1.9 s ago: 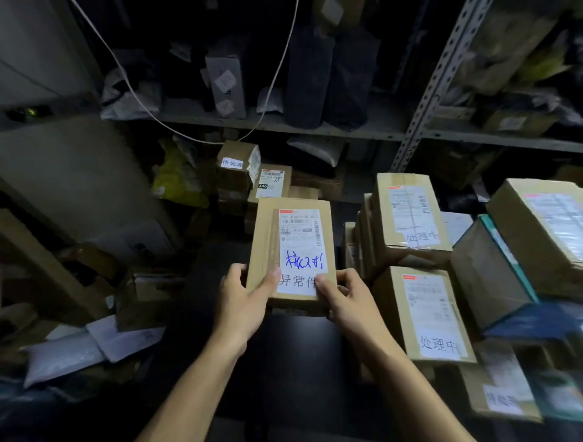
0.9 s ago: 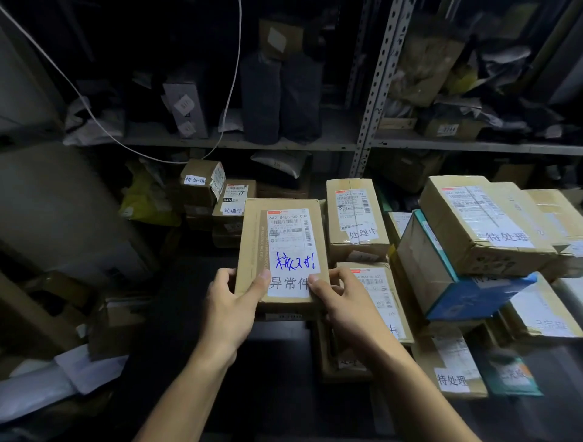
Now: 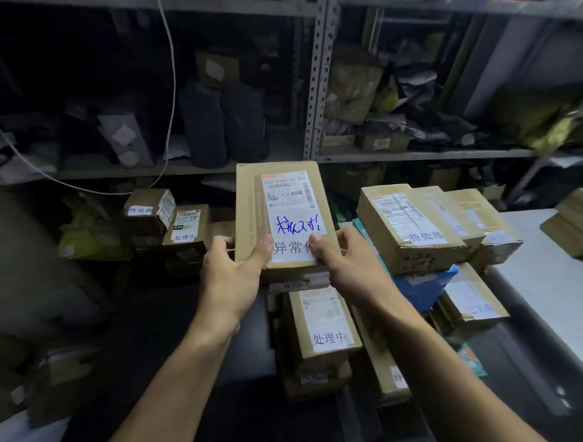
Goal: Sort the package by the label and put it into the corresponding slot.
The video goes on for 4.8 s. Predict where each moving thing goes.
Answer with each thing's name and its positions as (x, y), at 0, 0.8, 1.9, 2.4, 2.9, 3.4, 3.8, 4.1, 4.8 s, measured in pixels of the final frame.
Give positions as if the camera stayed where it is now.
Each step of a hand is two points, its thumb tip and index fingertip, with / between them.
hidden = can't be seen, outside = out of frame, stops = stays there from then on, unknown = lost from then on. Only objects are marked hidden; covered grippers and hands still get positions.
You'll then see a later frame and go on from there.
cardboard box with blue handwriting: (283, 220) (460, 116) (530, 305) (515, 326) (523, 340) (531, 349) (528, 351) (518, 353) (524, 351)
left hand: (270, 236)/(250, 241) (457, 112)/(415, 129) (569, 315)/(537, 315) (555, 306)/(531, 296) (560, 299)/(531, 292) (561, 299)/(536, 296) (543, 305)/(546, 309) (539, 305)/(544, 310) (546, 303)/(556, 307)
right hand: (312, 232)/(322, 243) (509, 117)/(513, 141) outside (565, 337)/(567, 339) (572, 351)/(572, 353) (582, 368)/(578, 368) (577, 365)/(572, 365) (562, 365)/(554, 361) (562, 353)/(558, 341)

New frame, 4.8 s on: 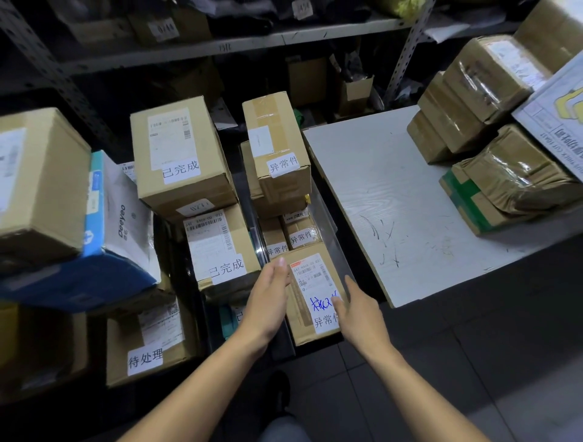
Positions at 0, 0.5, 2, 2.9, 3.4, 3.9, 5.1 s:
left hand: (284, 257)/(297, 260) (206, 189)/(221, 174) outside outside outside outside outside
right hand: (334, 296)/(342, 280) (255, 208)/(259, 172) outside outside outside outside outside

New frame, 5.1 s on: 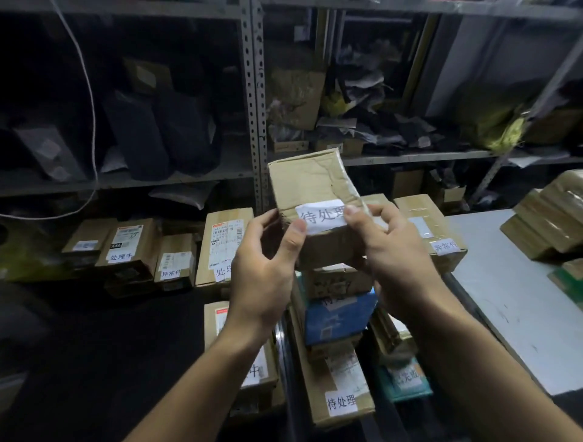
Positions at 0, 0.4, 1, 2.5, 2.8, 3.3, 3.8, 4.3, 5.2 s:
crumpled small box labeled 待处理: (317, 205) (336, 210) (337, 211) hidden hidden hidden (347, 209) stops
X46 box labeled 处理中: (128, 246) (128, 246) (128, 246) (128, 246) (126, 246) (134, 248) (115, 241) (158, 258) (230, 337)
left hand: (299, 222)/(287, 208) (326, 211)/(318, 207) (334, 208)/(311, 201) (50, 238)/(43, 235) (79, 250)/(84, 255) (102, 262)/(103, 257) (69, 267)/(58, 257) (102, 302)/(93, 297) (191, 395)/(185, 384)
right hand: (346, 205)/(347, 210) (365, 200)/(364, 211) (367, 200)/(365, 209) (81, 227)/(111, 206) (125, 247)/(147, 244) (126, 250)/(137, 250) (118, 250)/(127, 250) (165, 271)/(176, 272) (249, 358)/(264, 356)

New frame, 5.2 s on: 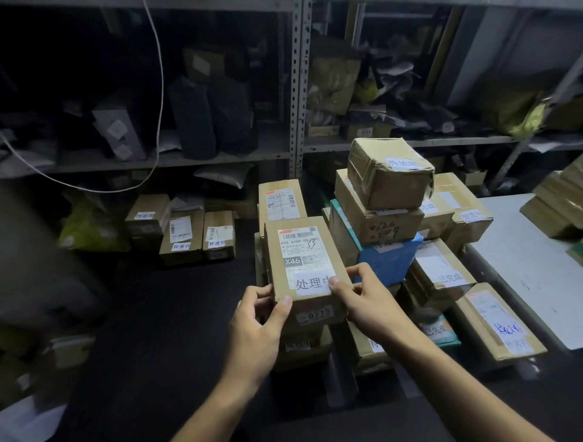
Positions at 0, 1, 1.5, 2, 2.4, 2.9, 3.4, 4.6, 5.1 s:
X46 box labeled 处理中: (305, 266) (310, 267) (311, 265) (316, 272) stops
smooth small box labeled 待处理: (148, 213) (148, 213) (148, 213) (148, 213) (148, 213) (148, 213) (148, 213) (174, 179) (192, 179)
left hand: (286, 298)/(280, 291) (298, 302)/(279, 282) (298, 295)/(279, 274) (247, 271)/(231, 252) (157, 241)/(149, 238) (124, 216)/(116, 215) (136, 214)/(136, 217) (157, 184)/(157, 185) (172, 183)/(176, 187)
right hand: (330, 273)/(339, 275) (331, 276)/(342, 265) (337, 272)/(354, 255) (290, 246)/(308, 211) (186, 213)/(205, 198) (160, 215)/(174, 212) (152, 213)/(167, 215) (181, 181)/(184, 188) (204, 181)/(203, 189)

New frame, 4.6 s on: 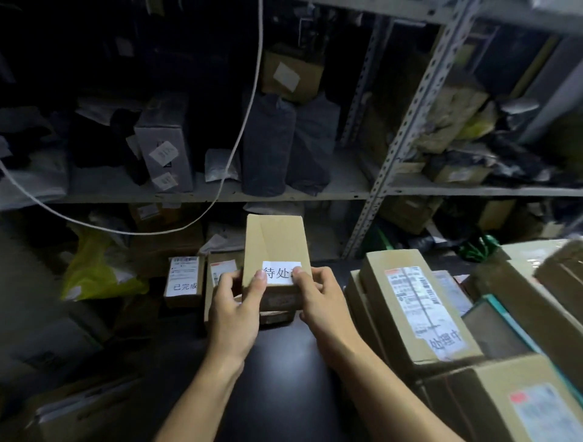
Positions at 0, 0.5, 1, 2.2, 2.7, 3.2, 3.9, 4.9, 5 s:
smooth small box labeled 待处理: (277, 258) (344, 288) (442, 365) outside outside outside outside outside outside
left hand: (261, 272)/(256, 269) (322, 300)/(317, 299) (420, 383)/(396, 368) outside outside outside outside outside outside
right hand: (295, 267)/(294, 275) (369, 298)/(360, 305) (472, 380)/(451, 375) outside outside outside outside outside outside

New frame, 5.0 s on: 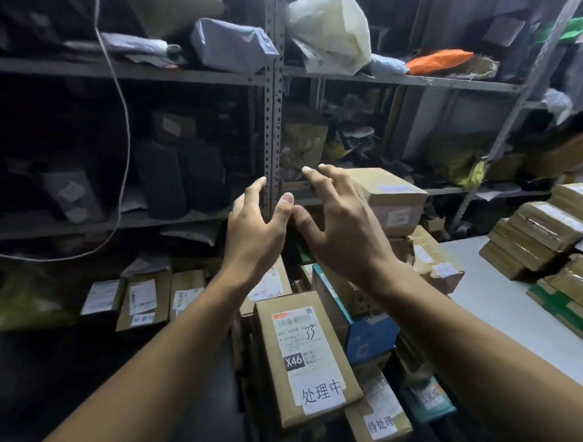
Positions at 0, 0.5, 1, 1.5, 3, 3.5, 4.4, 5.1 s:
narrow taped box 0277 labeled 异常件: (187, 294) (187, 294) (187, 294) (185, 298) (165, 257) (260, 149) (463, 180) (433, 241)
left hand: (285, 193)/(264, 173) (116, 250)/(106, 242) (161, 308)/(165, 300) (173, 331)/(174, 312) (135, 266)/(136, 272) (243, 127)/(241, 151) (477, 172)/(468, 184) (439, 248)/(434, 251)
right hand: (294, 205)/(308, 168) (139, 263)/(151, 248) (190, 303)/(201, 299) (188, 306)/(196, 308) (187, 256)/(182, 271) (286, 129)/(288, 150) (504, 172)/(498, 183) (463, 244)/(462, 243)

